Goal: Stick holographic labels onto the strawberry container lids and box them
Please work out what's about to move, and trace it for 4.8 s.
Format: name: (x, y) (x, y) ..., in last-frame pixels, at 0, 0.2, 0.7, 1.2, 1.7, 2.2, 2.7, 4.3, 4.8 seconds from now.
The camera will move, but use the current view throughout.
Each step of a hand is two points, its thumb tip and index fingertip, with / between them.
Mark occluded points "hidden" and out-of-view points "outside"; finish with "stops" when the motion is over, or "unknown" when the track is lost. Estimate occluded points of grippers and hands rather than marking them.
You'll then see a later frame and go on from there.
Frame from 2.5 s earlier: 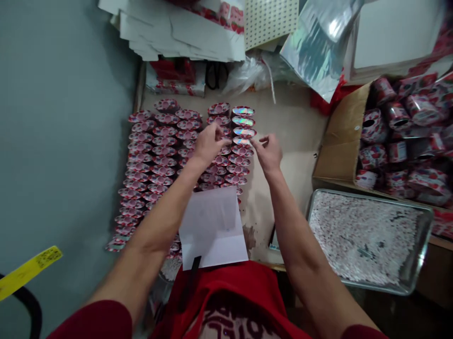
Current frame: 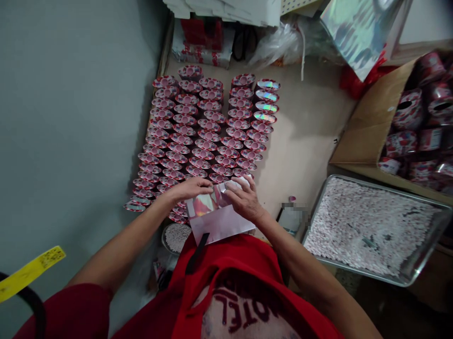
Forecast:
white backing sheet with a row of holographic labels: (219, 211) (219, 212) (222, 207) (195, 189) (191, 184) stops
holographic label strip: hidden hidden hidden (251, 175) (262, 161) (267, 159) (263, 128) stops
holographic label strip: hidden hidden hidden (256, 193) (272, 180) (275, 175) hidden (267, 144) (259, 136)
left hand: (215, 193)/(213, 197) (215, 195)/(213, 198) (217, 190)/(215, 195) (191, 158)/(188, 158) (256, 146)/(251, 157) (265, 155)/(255, 156) (255, 124)/(253, 127) (270, 140)/(261, 145) (253, 132)/(250, 136)
right hand: (230, 194)/(223, 196) (229, 194)/(224, 197) (233, 196)/(229, 198) (253, 171)/(253, 177) (271, 161)/(270, 166) (276, 157)/(274, 164) (272, 127)/(270, 131) (271, 121)/(274, 136) (266, 135)/(272, 135)

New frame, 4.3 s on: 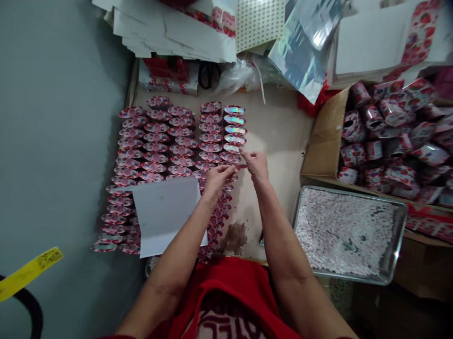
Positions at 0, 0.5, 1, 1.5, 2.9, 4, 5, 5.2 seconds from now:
white backing sheet with a row of holographic labels: (167, 215) (167, 215) (167, 215) (167, 215) (178, 226) (141, 206) stops
holographic label strip: (239, 167) (232, 159) stops
holographic label strip: hidden hidden hidden hidden hidden (199, 198) (230, 167) (230, 167)
left hand: (240, 165)/(234, 169) (226, 155)/(224, 159) (225, 154)/(222, 156) (209, 155)/(203, 149) (136, 213)/(136, 210) (175, 196)/(182, 196) (222, 165)/(220, 166) (222, 165)/(221, 166)
right hand: (239, 146)/(246, 158) (238, 158)/(244, 156) (239, 158)/(245, 154) (236, 160)/(246, 155) (161, 210)/(149, 202) (209, 207)/(217, 207) (237, 166)/(236, 168) (237, 166)/(236, 168)

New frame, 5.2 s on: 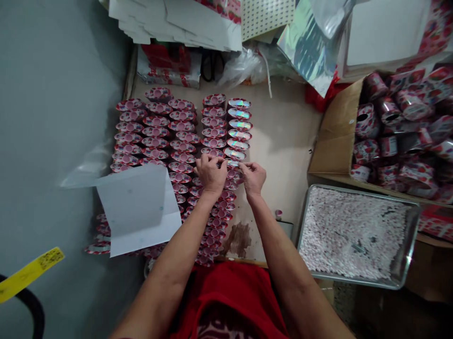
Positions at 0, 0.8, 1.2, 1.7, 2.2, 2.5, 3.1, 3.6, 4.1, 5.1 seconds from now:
white backing sheet with a row of holographic labels: (138, 206) (138, 206) (138, 206) (138, 206) (138, 206) (138, 206) (166, 224) (174, 221) (178, 224) (171, 227)
holographic label strip: hidden (241, 188) (235, 186) (230, 173) stops
left hand: (226, 161)/(224, 162) (228, 177)/(228, 183) (229, 187)/(226, 189) (222, 171)/(220, 172) (225, 172)/(218, 170) (180, 165)/(177, 152) (135, 238)/(137, 232) (109, 219)/(127, 213) (109, 225)/(128, 216) (110, 224)/(128, 218)
right hand: (241, 162)/(240, 165) (245, 162)/(254, 171) (238, 174)/(247, 175) (237, 172)/(245, 171) (237, 172)/(250, 171) (234, 175)/(250, 171) (137, 226)/(136, 216) (147, 205)/(138, 197) (142, 224)/(124, 208) (137, 225)/(131, 222)

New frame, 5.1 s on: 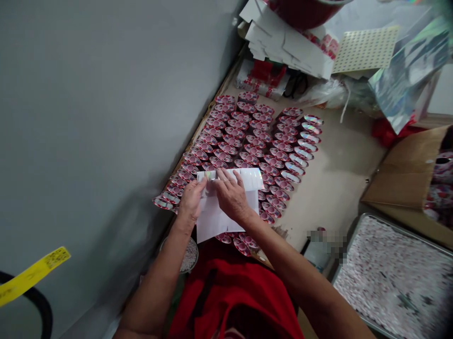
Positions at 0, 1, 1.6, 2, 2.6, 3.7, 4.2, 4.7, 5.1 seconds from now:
white backing sheet with a row of holographic labels: (225, 204) (206, 165) (206, 165) (206, 165) (206, 165) (206, 165) (206, 165) (206, 165) (213, 178)
holographic label strip: hidden (286, 201) (292, 202) (285, 184) stops
holographic label strip: hidden (294, 213) (301, 216) (288, 196) (288, 194) (281, 192) stops
left hand: (211, 176)/(212, 180) (266, 187)/(269, 198) (287, 197)/(282, 199) (278, 178)/(276, 178) (278, 175)/(272, 168) (275, 188)/(272, 188) (274, 188)/(271, 189) (258, 164)/(256, 154) (197, 158)/(199, 163)
right hand: (218, 187)/(212, 184) (298, 204)/(293, 204) (305, 203)/(300, 204) (296, 186)/(292, 187) (290, 185)/(297, 189) (288, 194)/(295, 192) (287, 195)/(296, 191) (285, 192)/(293, 194) (286, 161)/(283, 163)

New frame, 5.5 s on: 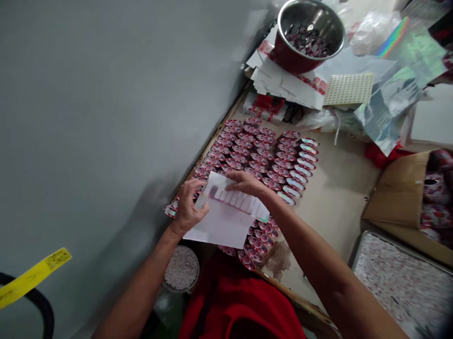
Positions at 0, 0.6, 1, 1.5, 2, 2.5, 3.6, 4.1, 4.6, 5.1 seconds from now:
white backing sheet with a row of holographic labels: (226, 209) (224, 214) (224, 213) (218, 168) (218, 168) (218, 168) (218, 168) (234, 167) (223, 199) (316, 242)
holographic label strip: hidden hidden (213, 199) (280, 227) (288, 227) (284, 214) (283, 215) (285, 217) (285, 217) hidden
left hand: (207, 198)/(208, 184) (209, 186)/(210, 195) (207, 183)/(208, 192) (249, 193)/(243, 193) (279, 221)/(273, 222) (273, 210)/(270, 210) (273, 208)/(270, 201) (237, 169)/(235, 172) (223, 233)/(231, 234) (265, 228)/(248, 217)
right hand: (222, 191)/(222, 187) (215, 190)/(209, 181) (219, 199)/(216, 199) (287, 232)/(285, 233) (294, 231)/(291, 232) (289, 216)/(285, 218) (286, 213)/(297, 217) (307, 213)/(297, 211) (243, 236)/(239, 223) (378, 283)/(359, 271)

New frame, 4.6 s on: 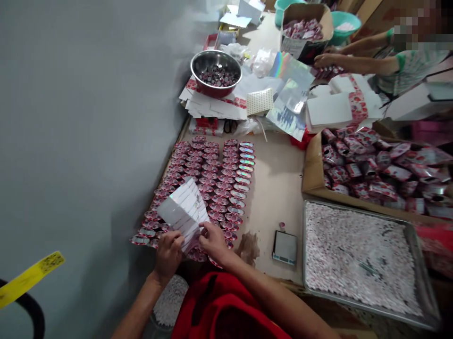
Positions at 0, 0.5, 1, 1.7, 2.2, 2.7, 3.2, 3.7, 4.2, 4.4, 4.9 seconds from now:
white backing sheet with a row of holographic labels: (185, 213) (258, 223) (302, 164) (223, 57) (217, 75) stops
full holographic label sheet: (289, 111) (289, 111) (289, 111) (289, 111) (288, 113) (287, 113) (275, 135) (264, 168) (242, 208) (245, 212) (246, 212)
left hand: (179, 241)/(186, 240) (204, 224)/(196, 221) (225, 201)/(224, 204) (210, 168)/(209, 170) unknown
right hand: (201, 239)/(196, 229) (292, 238)/(281, 234) (321, 171)/(314, 170) (247, 59)/(247, 68) (274, 122)/(278, 114) (286, 127)/(288, 127) (293, 129)/(291, 132) (259, 203)/(263, 200) (270, 177)/(266, 173) (267, 184)/(264, 180) (279, 193)/(276, 191)

